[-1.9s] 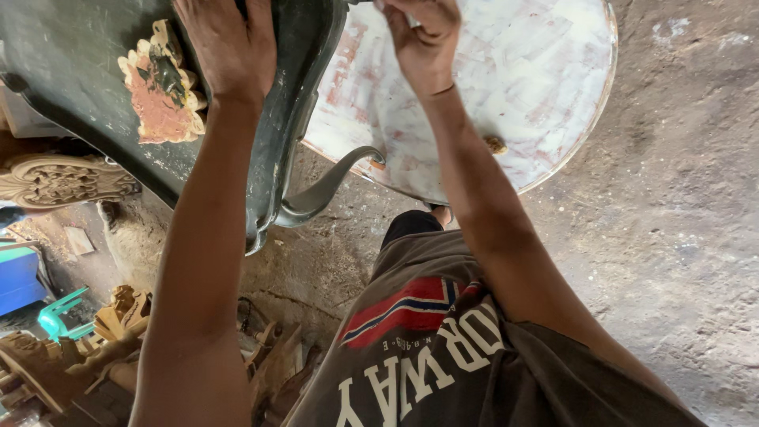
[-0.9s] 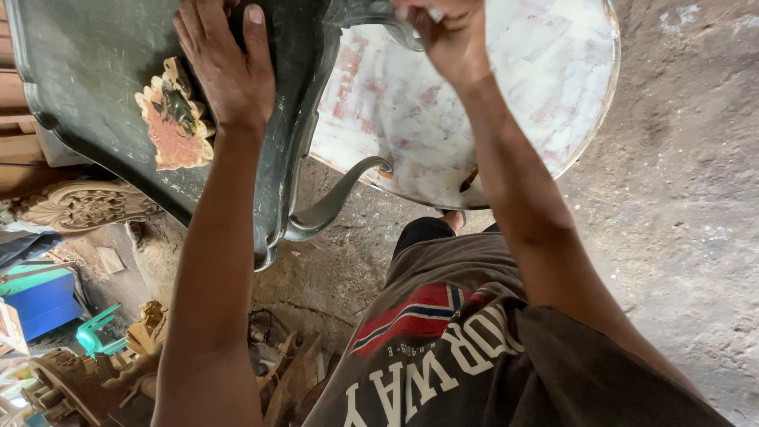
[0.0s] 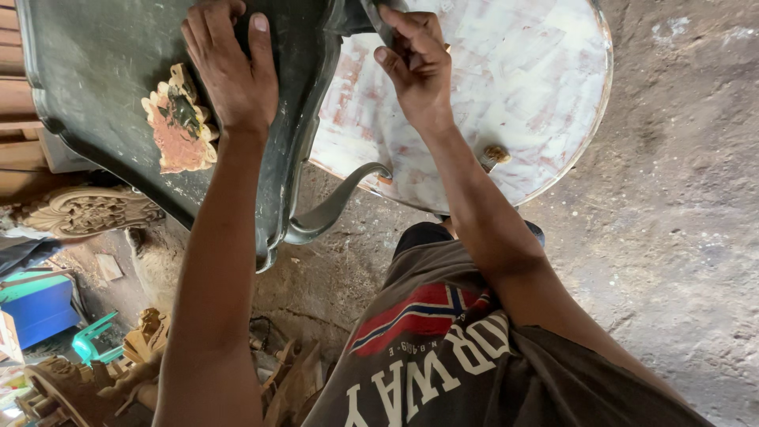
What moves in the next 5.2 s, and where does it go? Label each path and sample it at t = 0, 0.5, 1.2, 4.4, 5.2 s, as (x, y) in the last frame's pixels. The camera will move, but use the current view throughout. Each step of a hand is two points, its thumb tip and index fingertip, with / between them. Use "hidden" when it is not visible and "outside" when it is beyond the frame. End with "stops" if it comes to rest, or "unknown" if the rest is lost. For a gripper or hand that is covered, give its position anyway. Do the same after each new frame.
scalloped wooden palette with putty: (180, 126) (180, 126) (180, 126) hidden (522, 194)
narrow metal putty knife: (381, 24) (382, 13) (368, 25) outside (647, 194)
right hand: (380, 47)/(382, 16) (386, 22)/outside (385, 31)/(374, 19) outside (714, 198)/(675, 184)

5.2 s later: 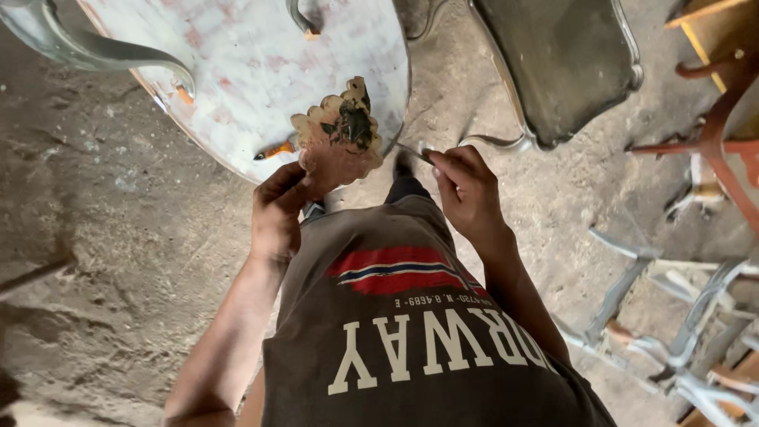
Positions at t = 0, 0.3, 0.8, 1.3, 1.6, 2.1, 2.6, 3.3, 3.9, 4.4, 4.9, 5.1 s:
scalloped wooden palette with putty: (338, 140) (382, 103) (403, 110) (377, 133) (382, 118) (364, 106) (365, 101) (381, 71) (377, 139) (351, 197) (374, 155) (394, 140)
narrow metal putty knife: (415, 152) (461, 95) (438, 39) outside outside outside outside outside (356, 34) (367, 115) (388, 27) (414, 22)
left hand: (311, 178)/(318, 165) (363, 143)/(370, 143) (404, 157)/(406, 147) (401, 161)/(392, 154) (412, 137)/(402, 132) (388, 121)/(380, 117) (389, 117)/(380, 113) (410, 93)/(395, 87) (402, 158)/(391, 153) (378, 215)/(366, 210) (399, 179)/(390, 172) (413, 166)/(406, 156)
right hand: (438, 168)/(429, 150) (490, 105)/(474, 90) (489, 86)/(467, 80) outside outside outside outside outside (414, 42)/(393, 40) (390, 112)/(374, 112) (420, 27)/(399, 25) (440, 19)/(424, 13)

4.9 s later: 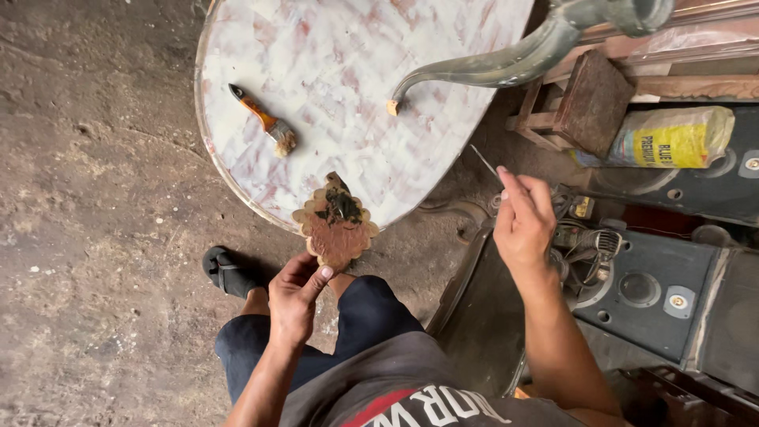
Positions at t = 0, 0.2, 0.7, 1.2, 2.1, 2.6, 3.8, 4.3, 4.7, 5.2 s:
scalloped wooden palette with putty: (336, 224) (375, 238) (459, 244) (500, 234) (539, 206) (523, 202) (514, 205) (275, 210) outside outside
narrow metal putty knife: (489, 165) (511, 188) (572, 157) (569, 124) (563, 58) (572, 63) (598, 88) (552, 61) (644, 100) (295, 137)
left hand: (328, 272)/(325, 255) (362, 280)/(364, 263) (440, 297)/(438, 278) (494, 300)/(481, 276) (534, 262)/(520, 244) (521, 264)/(501, 239) (499, 270)/(489, 246) (220, 293)/(234, 270) outside unknown
right hand: (505, 197)/(500, 174) (524, 212)/(526, 193) (567, 180)/(578, 164) (572, 87)/(585, 72) (558, 88)/(577, 73) (572, 84)/(592, 65) (577, 101)/(591, 78) (546, 95)/(567, 61) (633, 150)/(639, 116) (310, 171)/(310, 148)

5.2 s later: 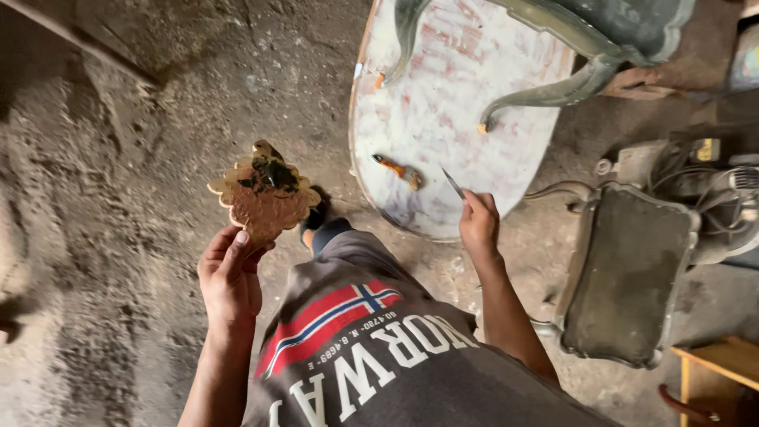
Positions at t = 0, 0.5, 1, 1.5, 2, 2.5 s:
scalloped wooden palette with putty: (266, 195) (165, 46) outside outside outside outside
narrow metal putty knife: (455, 186) (357, 65) outside (474, 23) (445, 5) (455, 16)
left hand: (239, 235)/(247, 222) (133, 87)/(148, 81) outside outside outside outside
right hand: (467, 202)/(466, 190) (374, 86)/(370, 69) outside (449, 38)/(469, 31) (439, 19)/(455, 9) (433, 29)/(449, 10)

